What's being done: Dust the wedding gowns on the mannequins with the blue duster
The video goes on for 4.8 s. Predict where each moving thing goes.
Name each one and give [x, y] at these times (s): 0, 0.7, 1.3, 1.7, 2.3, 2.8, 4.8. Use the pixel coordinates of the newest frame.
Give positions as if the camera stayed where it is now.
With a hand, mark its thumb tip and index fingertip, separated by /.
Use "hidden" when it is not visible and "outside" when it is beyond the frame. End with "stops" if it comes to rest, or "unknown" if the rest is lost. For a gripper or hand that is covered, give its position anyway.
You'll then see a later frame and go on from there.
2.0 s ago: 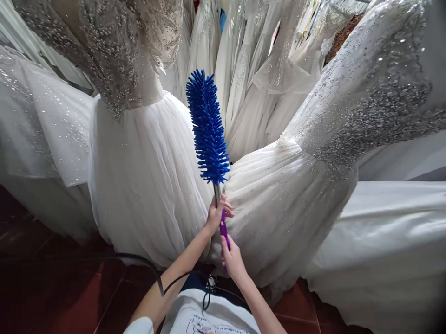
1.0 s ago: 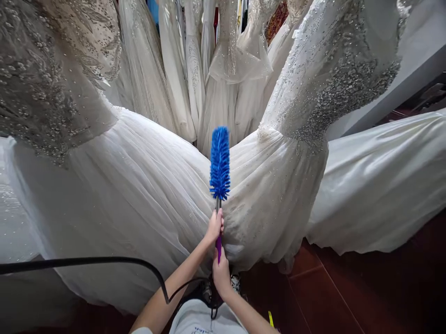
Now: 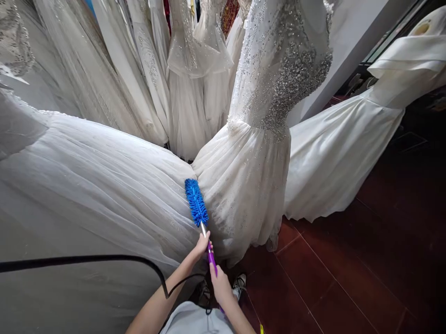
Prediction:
blue duster with purple handle: [201, 219] [178, 218] [227, 174] [235, 179] [227, 205] [253, 168] [279, 232]
left hand: [209, 225]/[208, 232] [184, 232]/[183, 239] [233, 193]/[234, 198] [242, 187]/[244, 194] unknown
right hand: [213, 263]/[210, 272] [179, 271]/[178, 277] [232, 231]/[230, 232] [249, 220]/[247, 219] [247, 234]/[247, 236] [281, 213]/[278, 209] [324, 222]/[320, 222]

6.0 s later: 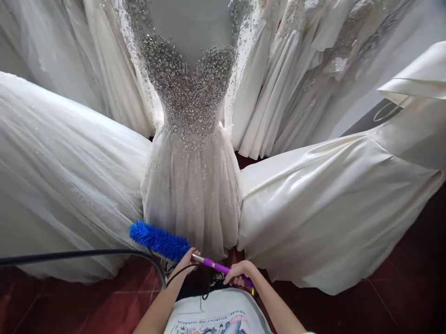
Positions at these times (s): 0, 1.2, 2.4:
blue duster with purple handle: [182, 250] [179, 262] [235, 252]
left hand: [197, 247]/[195, 249] [193, 250]/[194, 252] [244, 243]/[248, 250]
right hand: [232, 284]/[234, 277] [224, 266]/[230, 262] [284, 262]/[283, 259]

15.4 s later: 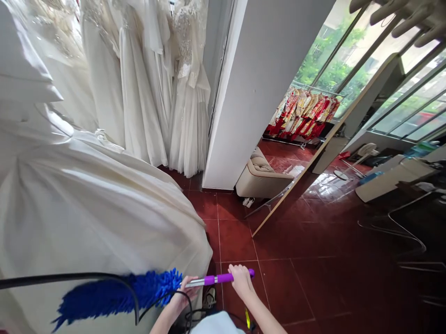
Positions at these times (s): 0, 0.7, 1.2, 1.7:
blue duster with purple handle: [167, 287] [240, 272] [167, 186] [184, 215]
left hand: [192, 275]/[197, 277] [260, 268]/[266, 275] [181, 203]/[183, 203] [191, 230]/[188, 240]
right hand: [234, 271]/[230, 273] [296, 281]/[296, 282] [192, 247]/[188, 248] [186, 248]/[179, 259]

